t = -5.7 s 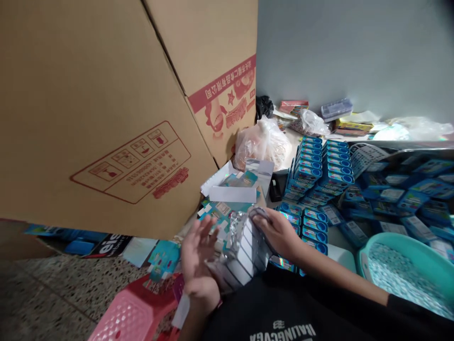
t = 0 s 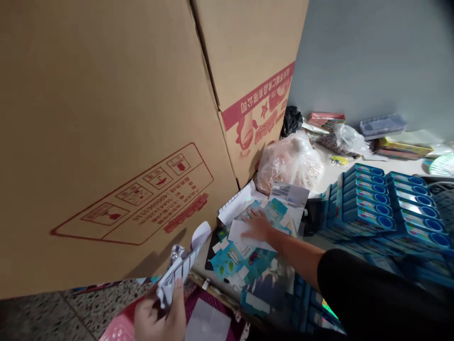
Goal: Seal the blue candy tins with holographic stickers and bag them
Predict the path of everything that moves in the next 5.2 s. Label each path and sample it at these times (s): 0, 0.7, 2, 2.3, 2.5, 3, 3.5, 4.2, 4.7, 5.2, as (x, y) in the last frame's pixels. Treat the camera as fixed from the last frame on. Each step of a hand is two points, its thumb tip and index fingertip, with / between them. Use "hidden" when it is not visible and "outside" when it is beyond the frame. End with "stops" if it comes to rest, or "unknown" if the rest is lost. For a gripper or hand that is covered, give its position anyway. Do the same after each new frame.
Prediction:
sticker backing sheet with holographic grid: hidden (217, 227) (226, 223) (227, 224) (227, 226) (226, 227) stops
long white paper strip: (250, 237) (262, 254) stops
sheet of holographic stickers: (289, 196) (289, 196) (283, 194) (282, 193) (288, 174) outside outside hidden hidden hidden
right hand: (242, 237)/(242, 218) (239, 224)/(241, 217) (294, 193)/(298, 183) (292, 188)/(294, 187) (308, 167)/(304, 166) unknown

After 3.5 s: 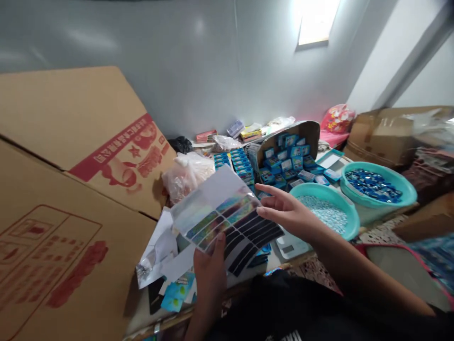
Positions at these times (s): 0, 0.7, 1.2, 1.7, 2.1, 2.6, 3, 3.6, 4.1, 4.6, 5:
sheet of holographic stickers: (227, 221) (316, 290) outside outside outside outside outside outside outside (310, 329) (305, 326)
left hand: (223, 230)/(218, 225) (287, 268)/(299, 253) (313, 314)/(330, 300) (315, 327)/(323, 314) (310, 321)/(307, 313) (308, 330)/(297, 308) (303, 337)/(305, 317) (306, 324)/(316, 311) (301, 324)/(313, 315) (292, 314)/(304, 304) (286, 314)/(304, 316)
right hand: (257, 209)/(251, 191) (312, 273)/(319, 279) (349, 322)/(350, 328) (341, 327)/(342, 337) (322, 310)/(308, 316) (326, 330)/(307, 333) (322, 313)/(307, 316) (323, 305)/(309, 311) (315, 304)/(301, 310) (311, 297)/(294, 304) (305, 298)/(292, 308)

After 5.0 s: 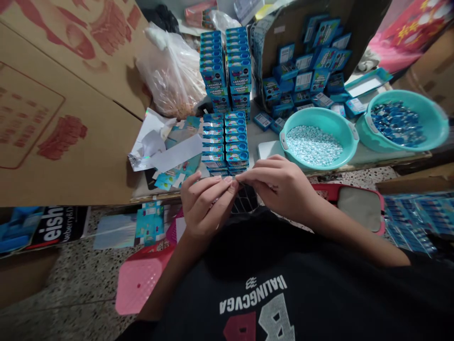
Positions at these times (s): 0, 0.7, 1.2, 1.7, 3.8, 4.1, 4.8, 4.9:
sheet of holographic stickers: (243, 198) (239, 207) (236, 206) (236, 207) (204, 207) (197, 199) (175, 189) (168, 193)
left hand: (231, 190)/(241, 187) (230, 191)/(233, 188) (230, 198)/(238, 192) (227, 203)/(235, 202) (202, 226)/(212, 221) (207, 218)/(210, 211) (192, 210)/(192, 215) (185, 218)/(189, 217)
right hand: (251, 179)/(235, 183) (248, 183)/(234, 188) (246, 191)/(235, 196) (242, 192)/(232, 198) unknown

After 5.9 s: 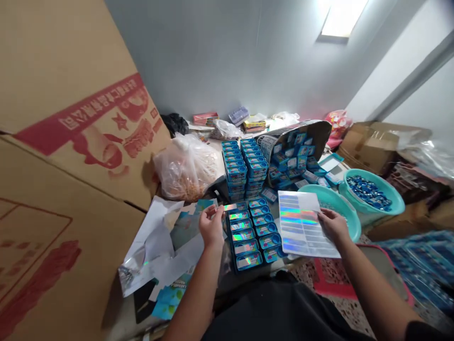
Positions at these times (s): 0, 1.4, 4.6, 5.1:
sheet of holographic stickers: (306, 224) (284, 212) hidden hidden
right hand: (317, 212)/(317, 210) (235, 206)/(234, 204) unknown

